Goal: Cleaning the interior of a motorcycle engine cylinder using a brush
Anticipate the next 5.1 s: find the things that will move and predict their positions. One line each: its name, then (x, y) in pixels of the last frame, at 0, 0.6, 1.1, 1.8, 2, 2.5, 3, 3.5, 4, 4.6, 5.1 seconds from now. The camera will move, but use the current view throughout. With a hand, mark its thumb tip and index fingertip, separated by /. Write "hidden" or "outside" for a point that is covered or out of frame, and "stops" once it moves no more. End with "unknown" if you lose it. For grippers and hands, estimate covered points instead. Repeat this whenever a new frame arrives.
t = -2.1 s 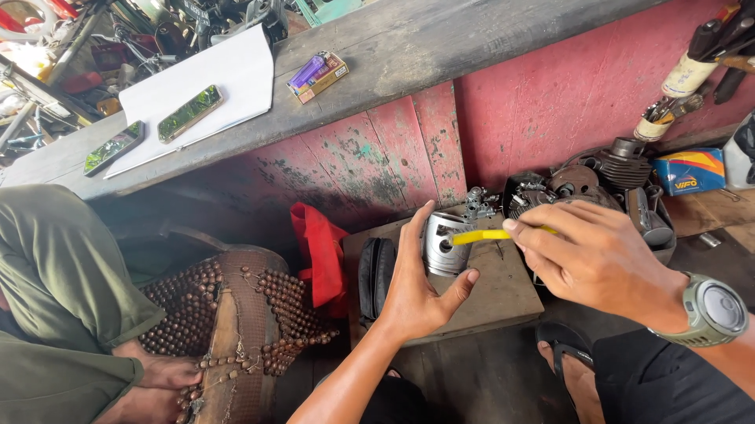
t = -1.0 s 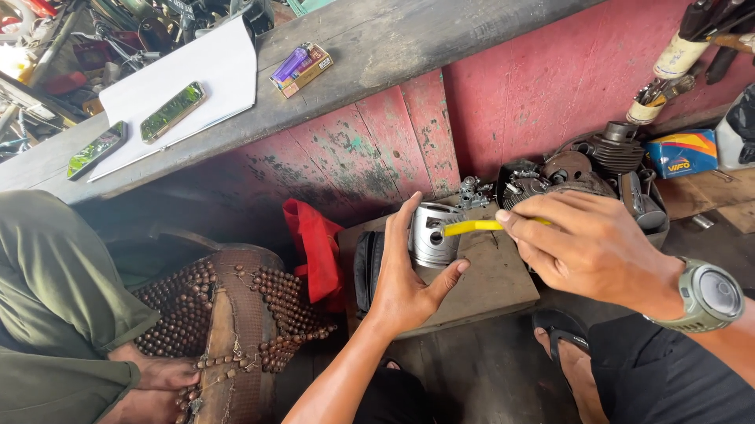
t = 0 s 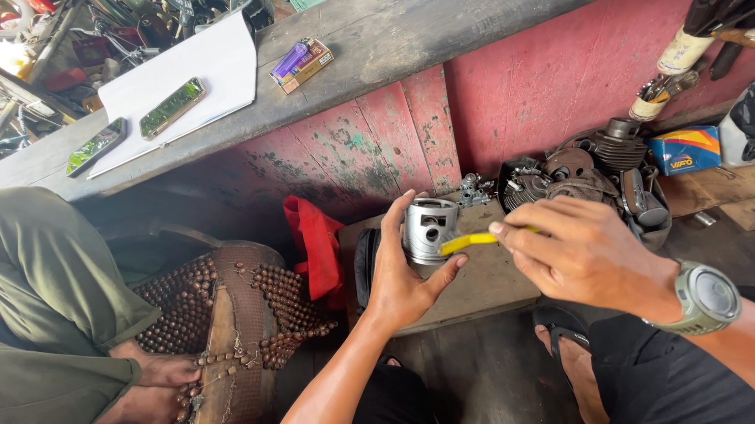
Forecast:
left hand: (464, 259)/(412, 195) (463, 259)/(410, 197) (467, 263)/(418, 202) (466, 261)/(414, 202) (465, 261)/(412, 202) (460, 257)/(403, 200) (463, 260)/(407, 203) (468, 263)/(412, 196) (479, 272)/(423, 199) (472, 265)/(424, 201) (465, 257)/(413, 195)
right hand: (509, 239)/(499, 234) (508, 242)/(498, 236) (508, 253)/(492, 241) (507, 242)/(497, 235) (508, 241)/(498, 236) (509, 242)/(497, 233) (507, 245)/(497, 239) (504, 251)/(495, 242) (507, 249)/(496, 240) (502, 252)/(501, 244) (499, 254)/(504, 253)

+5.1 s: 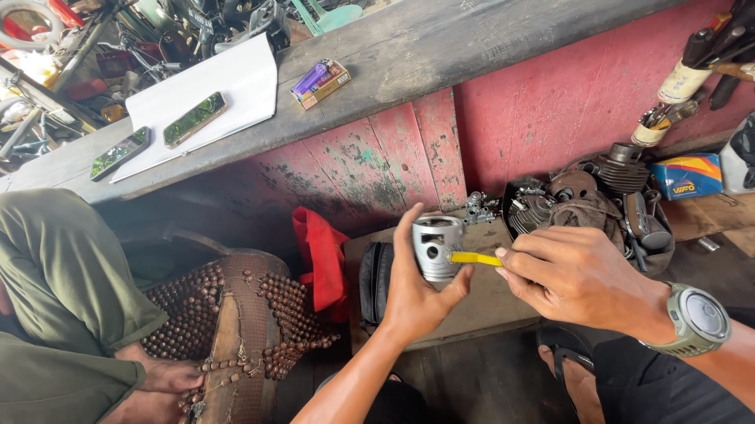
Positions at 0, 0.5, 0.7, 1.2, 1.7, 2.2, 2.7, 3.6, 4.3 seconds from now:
silver metal piston: (438, 247) (433, 248) (451, 256) (447, 254) (442, 252) (437, 249) (440, 250) (448, 256) (436, 249)
left hand: (471, 269)/(422, 208) (469, 270)/(416, 209) (484, 282)/(437, 219) (482, 280)/(430, 216) (479, 279)/(424, 214) (475, 275)/(417, 212) (478, 277)/(421, 213) (482, 283)/(429, 218) (475, 276)/(413, 214)
right hand: (504, 267)/(509, 266) (503, 272)/(503, 264) (503, 275)/(501, 265) (507, 274)/(479, 259) (506, 277)/(475, 262) stops

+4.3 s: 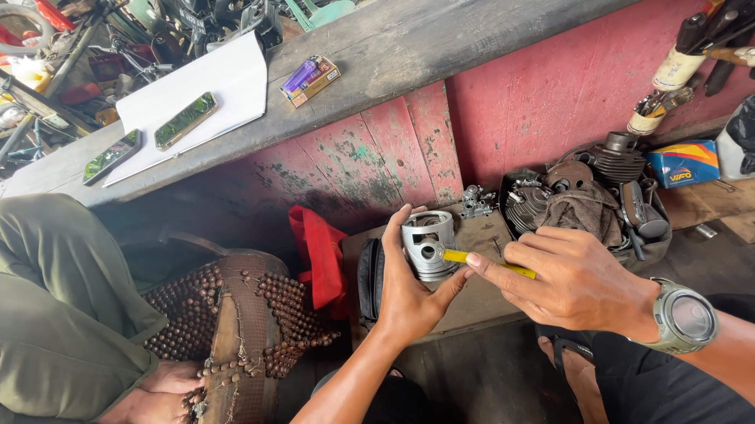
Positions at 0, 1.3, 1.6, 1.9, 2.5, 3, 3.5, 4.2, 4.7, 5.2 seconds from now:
silver metal piston: (431, 244) (433, 245) (447, 252) (444, 251) (438, 248) (425, 243) (435, 245) (426, 243) (428, 245) (434, 247)
left hand: (470, 270)/(407, 210) (471, 272)/(410, 209) (483, 282)/(431, 217) (481, 281)/(428, 214) (475, 279)/(414, 212) (466, 273)/(403, 207) (473, 282)/(417, 208) (434, 275)/(418, 204) (417, 264)/(430, 205) (424, 264)/(438, 205)

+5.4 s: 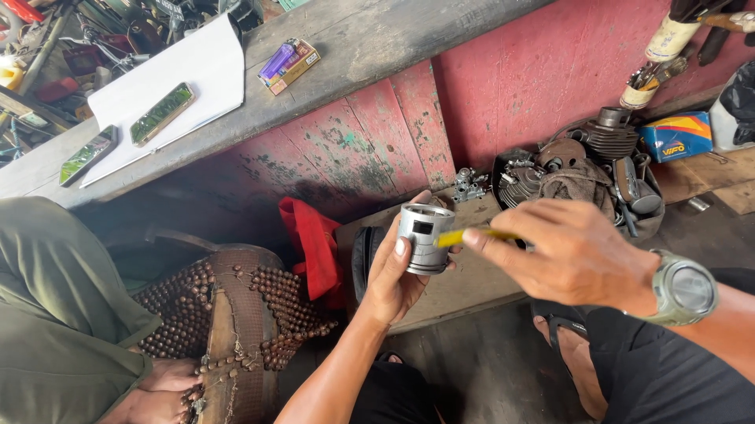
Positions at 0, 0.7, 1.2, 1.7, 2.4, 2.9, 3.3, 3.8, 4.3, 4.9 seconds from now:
silver metal piston: (425, 239) (427, 240) (432, 243) (431, 242) (433, 243) (435, 242) (441, 243) (452, 257) stops
yellow-handled wire brush: (499, 234) (500, 235) (495, 245) (514, 221) (522, 207) (513, 226) (511, 226) (543, 181) (532, 203) (523, 232)
left hand: (405, 243)/(428, 197) (409, 242)/(432, 198) (412, 240)/(438, 202) (414, 239)/(437, 204) (424, 243)/(438, 202) (428, 246)/(441, 204) (437, 247)/(443, 205) (439, 252)/(456, 217) (432, 243)/(448, 213) (441, 245)/(454, 215)
right hand: (491, 245)/(467, 235) (490, 244)/(467, 234) (485, 258)/(464, 248) (503, 232)/(486, 227) (504, 220)/(489, 222) (489, 251)/(477, 245) (492, 250)/(485, 250) (501, 203)/(512, 195) (482, 242)/(509, 216) (467, 275)/(496, 255)

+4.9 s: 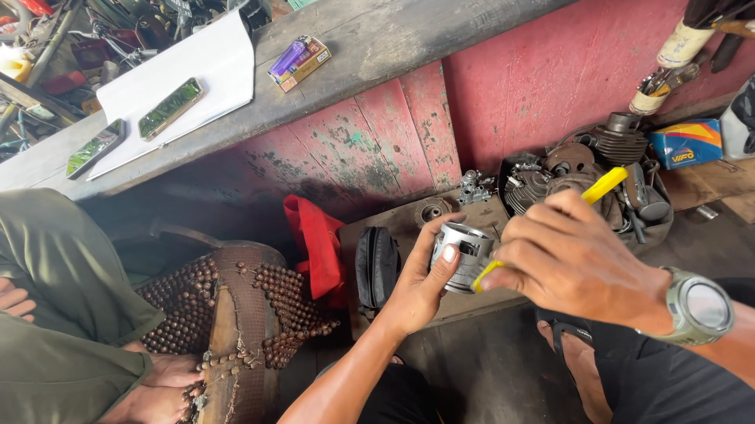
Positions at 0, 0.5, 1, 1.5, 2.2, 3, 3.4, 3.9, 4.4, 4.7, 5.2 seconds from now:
yellow-handled wire brush: (537, 239) (548, 217) (554, 215) (543, 232) (543, 228) (567, 202) (576, 196) (587, 184) (537, 238) (558, 208) (534, 244)
left hand: (452, 250)/(464, 219) (451, 252)/(464, 219) (450, 254)/(465, 222) (451, 251)/(465, 220) (451, 253)/(462, 216) (450, 259)/(467, 223) (447, 253)/(467, 223) (439, 254)/(466, 228) (434, 241)/(460, 221) (430, 240)/(461, 221) (435, 244)/(457, 216)
right hand: (478, 281)/(508, 261) (489, 255)/(524, 233) (494, 248)/(528, 228) (485, 271)/(517, 251) (486, 270)/(516, 248) (498, 240)/(534, 215) (495, 233)/(531, 208) (516, 213)/(557, 195) (493, 265)/(506, 258) (516, 232)/(529, 220) (493, 270)/(505, 268)

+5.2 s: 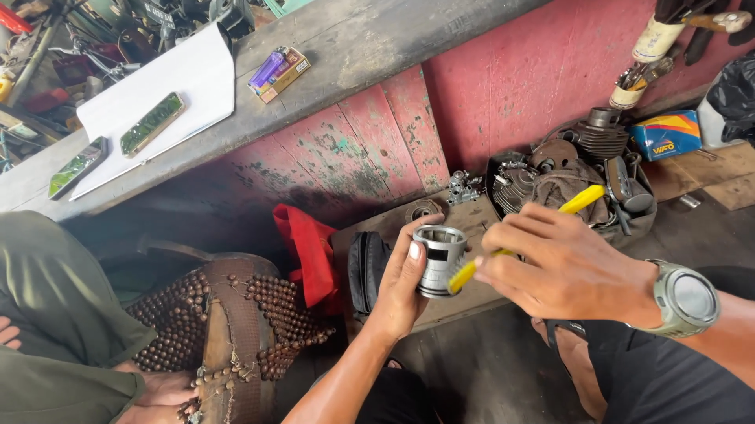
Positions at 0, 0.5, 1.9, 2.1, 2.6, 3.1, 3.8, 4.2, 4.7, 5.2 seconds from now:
silver metal piston: (438, 260) (446, 261) (459, 271) (458, 272) (455, 272) (455, 274) (462, 276) (453, 270) (451, 266) (446, 264)
yellow-handled wire brush: (516, 244) (542, 200) (548, 188) (544, 202) (552, 192) (551, 201) (540, 213) (544, 223) (542, 231) (543, 244)
left hand: (420, 248)/(441, 218) (451, 292)/(436, 219) (446, 285)/(452, 233) (441, 282)/(446, 238) (428, 275)/(446, 241) (430, 274)/(446, 242) (444, 278)/(450, 246) (450, 285)/(445, 244) (467, 303)/(451, 233) (468, 300)/(447, 235)
right hand: (477, 271)/(489, 269) (505, 215)/(520, 209) (514, 210)/(502, 209) (510, 226)/(509, 229) (513, 207)/(508, 209) (513, 220)/(507, 214) (504, 235)/(498, 231) (508, 248)/(511, 244) (503, 251)/(515, 248) (500, 262)/(518, 259)

